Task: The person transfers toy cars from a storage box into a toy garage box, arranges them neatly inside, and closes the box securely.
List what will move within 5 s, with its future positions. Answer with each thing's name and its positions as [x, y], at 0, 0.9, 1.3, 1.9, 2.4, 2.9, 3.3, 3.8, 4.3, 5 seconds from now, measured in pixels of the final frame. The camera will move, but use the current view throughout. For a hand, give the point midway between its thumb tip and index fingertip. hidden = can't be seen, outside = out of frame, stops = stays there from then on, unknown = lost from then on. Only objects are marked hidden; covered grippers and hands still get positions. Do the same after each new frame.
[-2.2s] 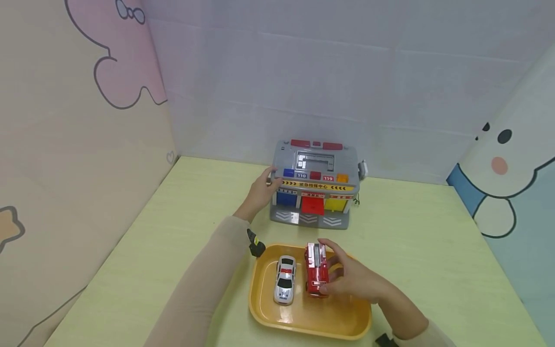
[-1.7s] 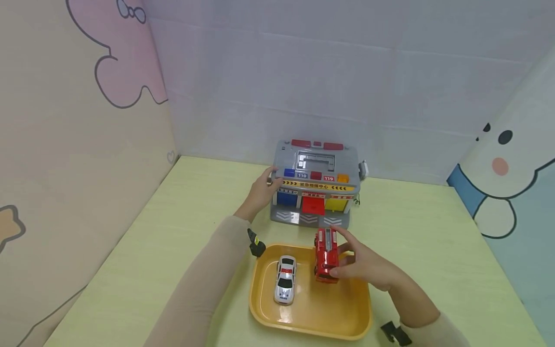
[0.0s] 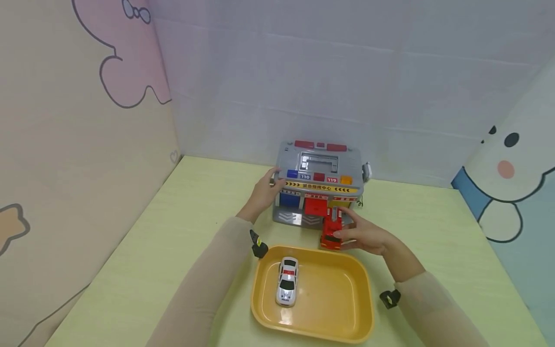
red toy fire truck: [331, 230] [320, 233] [316, 232] [313, 227] [313, 224] [314, 220] hidden hidden hidden hidden
right hand: [335, 219] [322, 220] [318, 219] [318, 219] [320, 219] [319, 223] [318, 221] [321, 222] [323, 218] [330, 204]

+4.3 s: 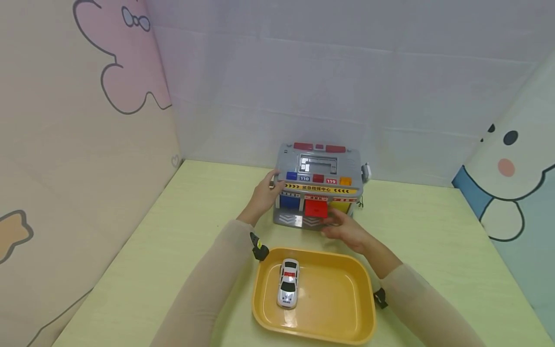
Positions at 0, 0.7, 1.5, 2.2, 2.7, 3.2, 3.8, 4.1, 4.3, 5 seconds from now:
right hand: [324, 219] [329, 205] [322, 198] [323, 198] [322, 194] [322, 196] [334, 190] [342, 187] [347, 185] [351, 182]

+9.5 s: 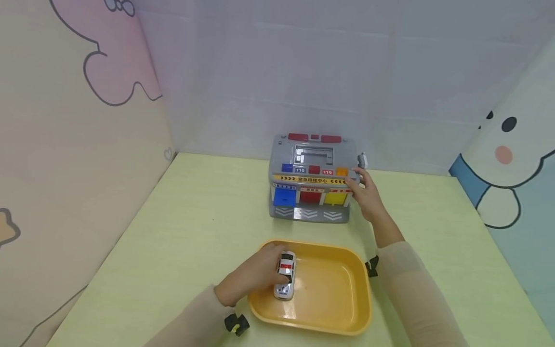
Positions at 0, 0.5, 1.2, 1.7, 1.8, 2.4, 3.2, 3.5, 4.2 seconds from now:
white toy police car: [285, 275] [287, 275] [289, 277] [292, 277] [292, 277] [293, 276] [280, 246] [277, 235] [276, 222]
left hand: [288, 265] [287, 269] [292, 270] [294, 269] [294, 269] [296, 266] [281, 237] [278, 227] [276, 214]

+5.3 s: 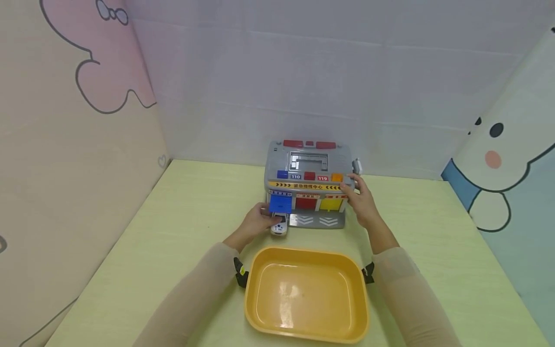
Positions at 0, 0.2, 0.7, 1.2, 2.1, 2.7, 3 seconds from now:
left hand: [275, 213] [274, 212] [274, 211] [272, 208] [268, 202] [265, 198] unknown

